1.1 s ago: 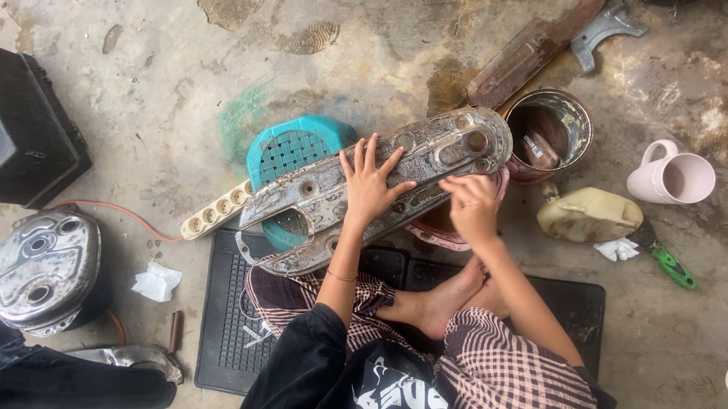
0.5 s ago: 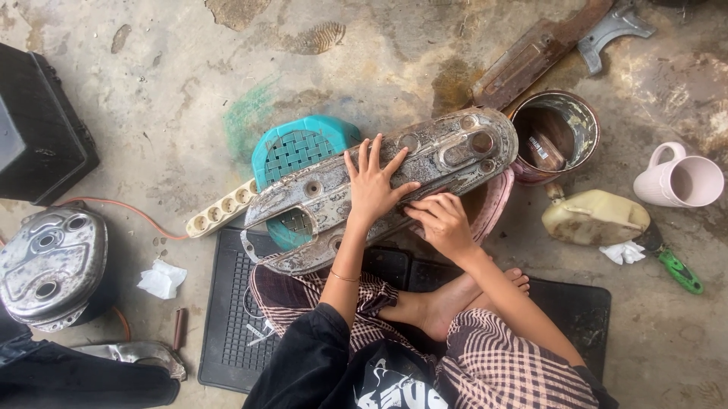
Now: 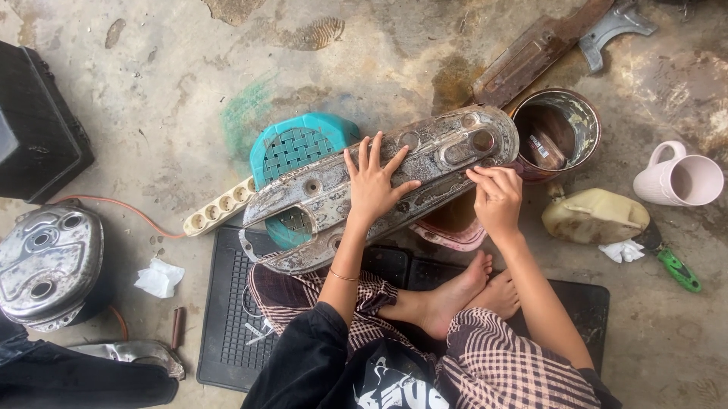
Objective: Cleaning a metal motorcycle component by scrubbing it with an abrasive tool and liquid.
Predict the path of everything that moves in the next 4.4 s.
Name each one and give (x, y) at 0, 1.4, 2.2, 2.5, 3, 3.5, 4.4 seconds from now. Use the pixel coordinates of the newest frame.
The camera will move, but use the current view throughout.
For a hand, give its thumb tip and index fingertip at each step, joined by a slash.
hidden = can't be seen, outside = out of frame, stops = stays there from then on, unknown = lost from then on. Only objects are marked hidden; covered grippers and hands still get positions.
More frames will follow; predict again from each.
small dark abrasive piece: (471, 170) (411, 203) (413, 204) (463, 173) (406, 206) (489, 163) (479, 166)
right hand: (479, 177)/(465, 175) (424, 206)/(414, 210) (424, 208)/(414, 210) (476, 180)/(460, 178) (421, 208)/(411, 212) (498, 172)/(484, 169) (488, 174)/(475, 171)

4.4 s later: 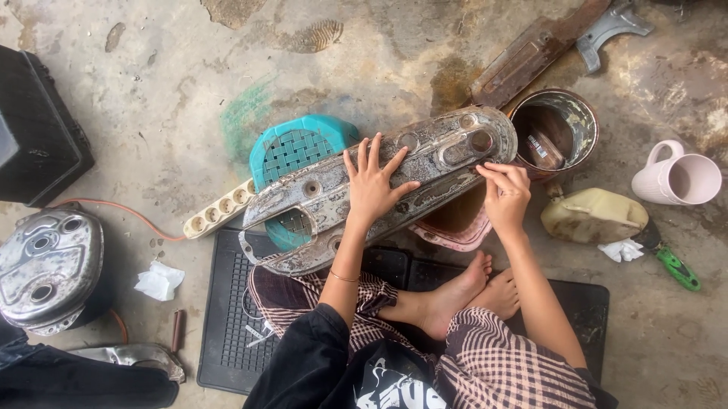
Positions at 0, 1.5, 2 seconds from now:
small dark abrasive piece: (479, 166) (434, 188) (427, 191)
right hand: (487, 174)/(475, 171) (447, 190)/(434, 193) (441, 195)/(429, 193)

